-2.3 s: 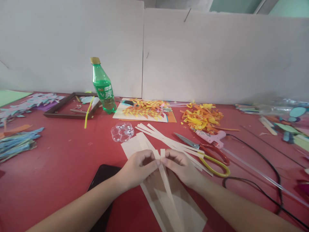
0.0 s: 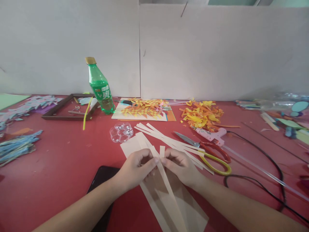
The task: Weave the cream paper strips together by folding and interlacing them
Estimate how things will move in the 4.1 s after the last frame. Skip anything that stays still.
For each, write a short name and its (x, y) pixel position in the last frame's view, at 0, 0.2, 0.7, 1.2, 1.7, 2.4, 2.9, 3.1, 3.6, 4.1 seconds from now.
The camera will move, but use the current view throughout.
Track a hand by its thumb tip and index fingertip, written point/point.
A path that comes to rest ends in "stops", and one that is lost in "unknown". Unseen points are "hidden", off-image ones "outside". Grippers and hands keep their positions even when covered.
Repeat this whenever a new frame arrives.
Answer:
pair of cream paper strips: (168, 186) (168, 186) (168, 186) (168, 187) (167, 187) (166, 183) (172, 176) (178, 165) (187, 157) (180, 148)
small round red-rimmed dish: hidden hidden hidden outside outside (55, 129) (77, 127) (83, 126) (138, 158) (153, 161)
right hand: (160, 159)/(166, 165) (161, 159)/(165, 165) (161, 158)/(166, 164) (161, 159)/(166, 165) (161, 157)/(168, 165) (160, 156)/(167, 165) (173, 141)/(174, 147) (178, 130)/(179, 134) (166, 129)/(168, 130) (152, 126)/(151, 128)

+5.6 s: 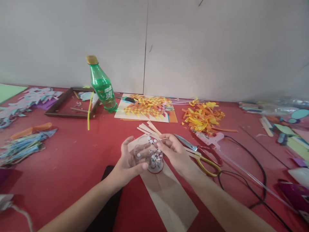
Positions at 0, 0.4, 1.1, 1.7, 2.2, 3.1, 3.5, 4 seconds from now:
clear flower-shaped compartment box: (147, 152) (146, 160) (143, 163) (142, 162) (141, 158) stops
left hand: (147, 161)/(136, 138) (145, 156)/(142, 141) (142, 160)/(142, 144) (140, 157)/(141, 146) (142, 154)/(138, 142) (140, 152)/(138, 139) stops
right hand: (158, 143)/(159, 139) (158, 147)/(153, 150) (151, 157)/(153, 160) (156, 161)/(152, 162) (154, 159)/(155, 161) (153, 166)/(152, 162) stops

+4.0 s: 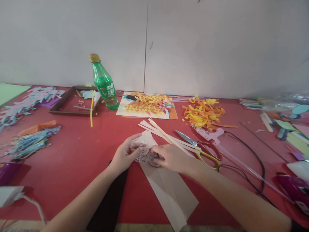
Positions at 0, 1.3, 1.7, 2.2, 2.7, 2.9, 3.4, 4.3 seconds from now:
right hand: (155, 161)/(154, 157) (153, 162)/(147, 154) (154, 162)/(153, 157) (153, 163)/(152, 158) (155, 161)/(153, 157) (156, 161)/(153, 155) (156, 160)/(155, 155) (159, 156)/(153, 152)

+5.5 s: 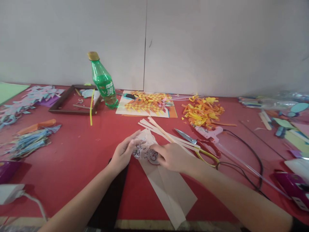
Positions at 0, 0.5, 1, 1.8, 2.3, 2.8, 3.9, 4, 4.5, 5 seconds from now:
clear flower-shaped compartment box: (141, 149) (141, 148) (140, 149) (140, 149) (140, 149) (141, 145) (144, 143) stops
left hand: (136, 139)/(139, 132) (135, 139)/(139, 132) (136, 139)/(139, 132) (135, 141)/(138, 133) (135, 141)/(138, 133) (133, 138)/(136, 129) (140, 146)/(139, 127) stops
right hand: (160, 155)/(152, 150) (161, 156)/(150, 151) (161, 155)/(151, 148) (161, 158)/(153, 155) (159, 157)/(152, 154) (155, 160)/(146, 153) (156, 158)/(148, 152) (157, 157)/(149, 152) (157, 156)/(149, 150) (157, 156)/(150, 149)

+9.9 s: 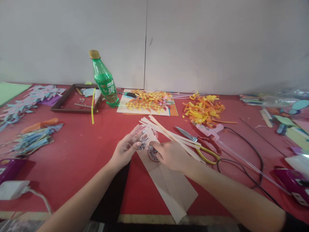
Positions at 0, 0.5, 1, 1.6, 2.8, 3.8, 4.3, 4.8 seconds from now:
small round red-rimmed dish: (154, 153) (154, 153) (154, 153) (154, 153) (154, 153) (77, 132) (52, 138) (16, 147)
clear flower-shaped compartment box: (147, 138) (147, 138) (147, 138) (148, 138) (126, 118) stops
left hand: (141, 142)/(139, 124) (141, 142)/(139, 125) (141, 142)/(139, 125) (141, 142)/(139, 125) (126, 115)/(116, 105) (97, 135)/(84, 119) unknown
right hand: (158, 151)/(153, 146) (158, 152)/(152, 148) (159, 152)/(152, 148) (159, 152)/(153, 149) (171, 150)/(168, 152) (172, 151)/(169, 151) (173, 146)/(170, 146) (168, 134)/(168, 136)

